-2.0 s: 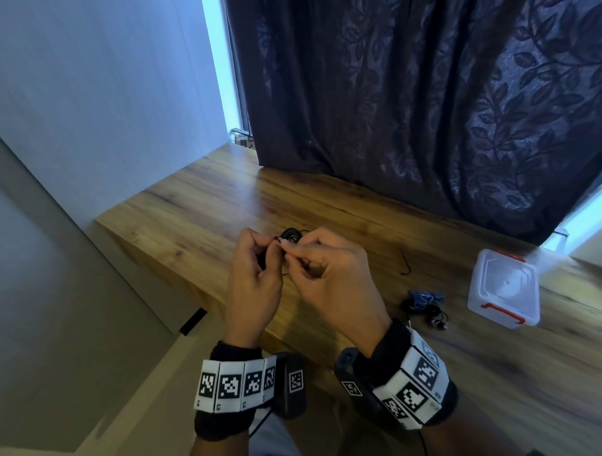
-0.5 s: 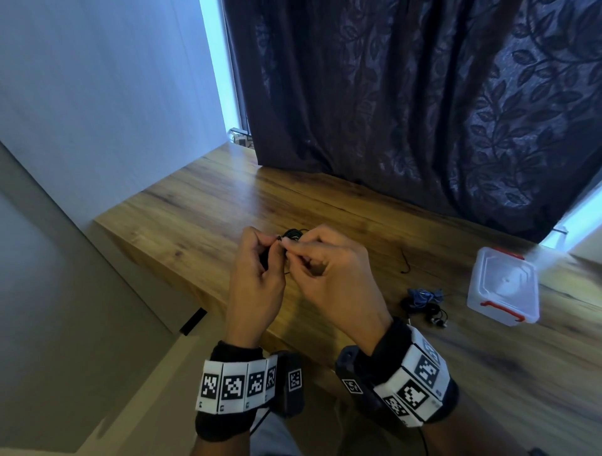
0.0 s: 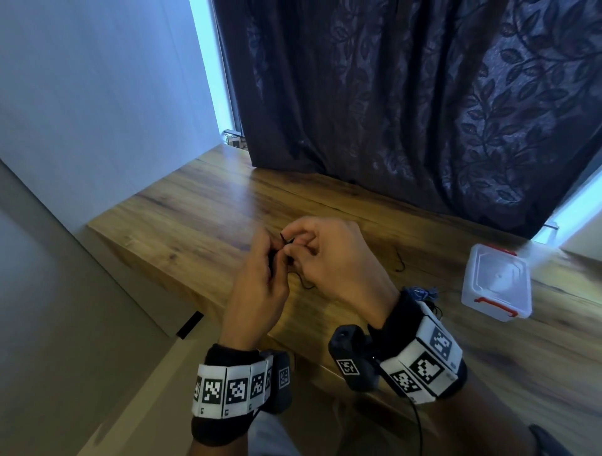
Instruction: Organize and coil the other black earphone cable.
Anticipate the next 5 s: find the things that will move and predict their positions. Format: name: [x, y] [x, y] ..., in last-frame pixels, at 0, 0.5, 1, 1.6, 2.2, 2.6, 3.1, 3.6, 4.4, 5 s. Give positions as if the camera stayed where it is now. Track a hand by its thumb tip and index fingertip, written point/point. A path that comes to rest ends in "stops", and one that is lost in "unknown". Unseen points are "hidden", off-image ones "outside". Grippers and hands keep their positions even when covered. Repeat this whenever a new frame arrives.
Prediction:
black earphone bundle with tie: [281, 254] [286, 257] [285, 266] [293, 266] [314, 267] [375, 301] [383, 295] stops
black earphones with yellow tips: [307, 283] [307, 283] [307, 283] [307, 283] [307, 283] [307, 283] [287, 253] [276, 247] [303, 246] [293, 285]
left hand: [286, 250]/[285, 256] [286, 253]/[289, 258] [303, 255]/[294, 268] [303, 262]/[301, 266] [324, 268]/[323, 252] [283, 253]/[283, 249] [253, 259]/[261, 258] [218, 265]/[225, 266] [264, 239]/[270, 225] [263, 252]/[267, 241]
right hand: [287, 245]/[279, 234] [298, 255]/[297, 247] [313, 246]/[302, 242] [302, 247]/[301, 244] [338, 251]/[336, 250] [393, 291]/[389, 288] [301, 262]/[296, 264] [292, 247]/[295, 250] [317, 220]/[308, 214] [283, 246]/[278, 228]

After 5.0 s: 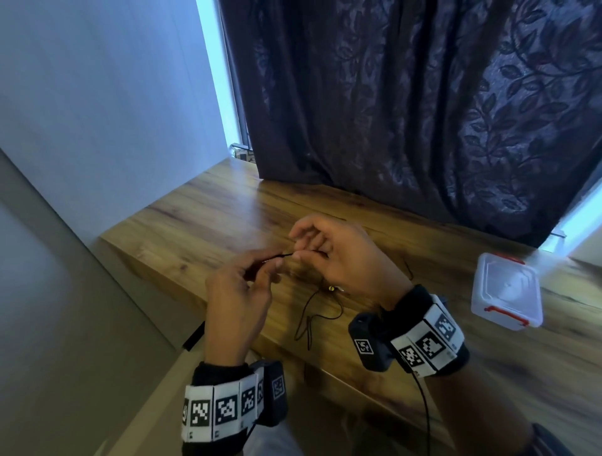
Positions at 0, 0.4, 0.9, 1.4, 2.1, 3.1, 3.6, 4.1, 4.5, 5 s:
black earphones with yellow tips: [315, 291] [317, 293] [308, 288] [298, 285] [316, 264] [319, 253] [295, 273] [316, 255] [304, 264] [327, 262]
left hand: [277, 262]/[281, 251] [300, 272]/[301, 270] [291, 265]/[303, 275] [280, 271]/[293, 252] [290, 263]/[309, 256] [292, 267]/[317, 260] [288, 265]/[295, 238] [303, 260]/[322, 251] [296, 261]/[301, 235] [308, 265]/[332, 268]
right hand: [297, 256]/[292, 238] [304, 258]/[294, 259] [294, 249]/[286, 242] [291, 297]/[278, 306] [304, 236]/[300, 231] [313, 240]/[308, 237] [304, 306]/[290, 306] [319, 250]/[306, 247] [312, 296]/[307, 304] [331, 238]/[324, 229]

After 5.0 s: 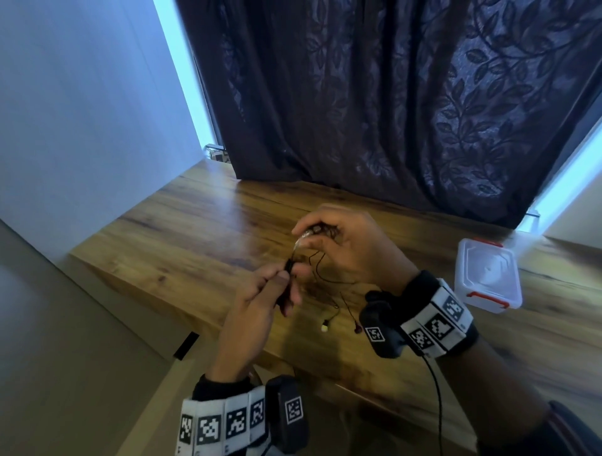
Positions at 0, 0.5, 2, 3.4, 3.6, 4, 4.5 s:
black earphones with yellow tips: [289, 273] [257, 266] [279, 271] [270, 265] [268, 271] [261, 277] [293, 292]
left hand: [281, 270]/[307, 271] [254, 258]/[262, 238] [278, 271]/[294, 284] [245, 252]/[262, 271] [247, 254]/[262, 273] [244, 251]/[271, 266] [291, 265]/[302, 283]
right hand: [305, 239]/[297, 231] [283, 302]/[270, 306] [301, 278]/[293, 277] [278, 277]/[275, 280] [277, 276]/[273, 278] [278, 295]/[272, 285] [299, 279]/[288, 260]

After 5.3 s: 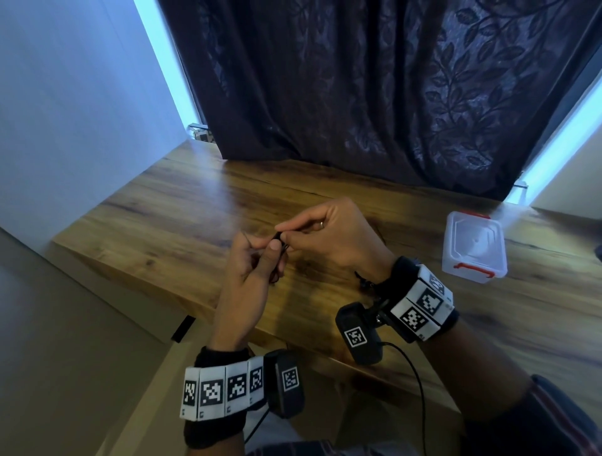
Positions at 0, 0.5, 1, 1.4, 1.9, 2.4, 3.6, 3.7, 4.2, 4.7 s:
black earphones with yellow tips: [277, 246] [275, 250] [261, 247] [246, 246] [256, 247] [278, 247] [260, 240] [260, 240] [263, 242] [265, 244]
black twist tie: hidden hidden hidden hidden [301, 239] [295, 260] [269, 244] [268, 244] [271, 242] [272, 249]
left hand: [274, 243]/[278, 244] [276, 246]/[277, 250] [259, 243]/[264, 246] [240, 246]/[242, 249] [247, 247]/[253, 248] [270, 245]/[266, 247] [258, 245]/[250, 242] [258, 245]/[250, 238] [260, 246]/[249, 234] [260, 244]/[253, 244]
right hand: [289, 233]/[283, 229] [312, 228]/[310, 228] [387, 241]/[385, 244] [380, 241]/[380, 245] [292, 224]/[282, 219] [279, 240]/[274, 235] [266, 241]/[269, 213] [264, 239]/[268, 212] [263, 238]/[271, 211] [269, 244]/[274, 218]

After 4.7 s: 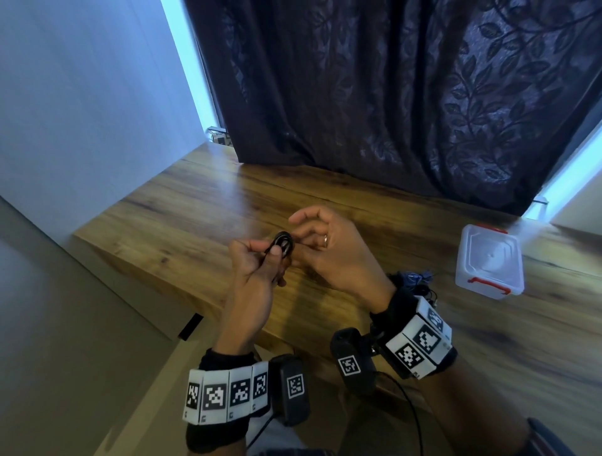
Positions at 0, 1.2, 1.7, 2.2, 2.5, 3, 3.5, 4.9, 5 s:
black earphones with yellow tips: [279, 248] [268, 245] [263, 243] [261, 242] [262, 242] [260, 241] [261, 241] [268, 260] [267, 261]
black twist tie: [288, 254] [274, 242] [267, 242] [264, 243] [265, 242] [265, 242] [264, 239] [277, 253] [277, 252]
left hand: [275, 248]/[268, 248] [270, 245]/[270, 241] [266, 245]/[265, 239] [261, 243]/[260, 236] [265, 243]/[263, 236] [264, 241]/[262, 234] [265, 243]/[262, 234] [278, 257]/[277, 253] [283, 253]/[277, 253]
right hand: [284, 249]/[290, 223] [277, 252]/[291, 232] [278, 258]/[273, 243] [276, 261]/[271, 248] [279, 259]/[274, 245] [279, 258]/[275, 244] [275, 253]/[269, 240] [278, 249]/[278, 243] [276, 247]/[278, 243]

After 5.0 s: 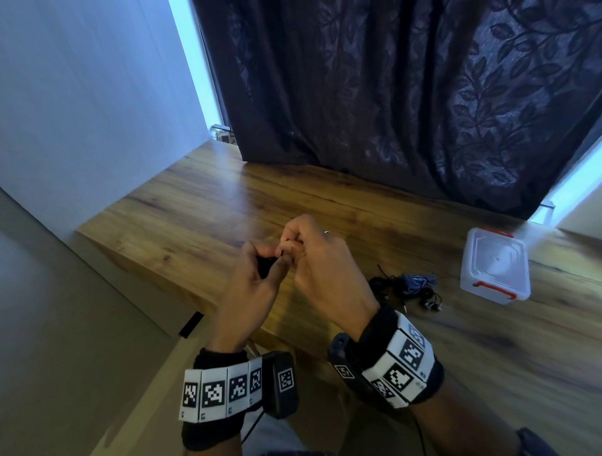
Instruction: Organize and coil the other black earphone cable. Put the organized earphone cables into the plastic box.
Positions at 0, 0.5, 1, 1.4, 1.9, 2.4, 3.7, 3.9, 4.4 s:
black earphones with yellow tips: [273, 262] [284, 262] [291, 266] [336, 271] [401, 291] [404, 293] [404, 293] [404, 293] hidden
black twist tie: [283, 253] [288, 249] [305, 242] [350, 265] [390, 275] hidden hidden hidden hidden
clear plastic box with red latches: [496, 265] [496, 265] [496, 265] [496, 265] [496, 265] [500, 265] [313, 290] stops
left hand: [289, 254]/[283, 254] [292, 256]/[288, 263] [305, 255]/[304, 264] [351, 276]/[343, 258] [338, 265]/[326, 245] [326, 256]/[329, 251] [274, 285]/[267, 282] [273, 281]/[272, 284] [271, 289]/[271, 285]
right hand: [282, 248]/[284, 244] [291, 238]/[287, 236] [308, 253]/[304, 246] [358, 257]/[354, 255] [423, 295]/[417, 290] [488, 296]/[501, 280] [361, 300]/[347, 284] [350, 324]/[347, 279] [349, 314]/[350, 285]

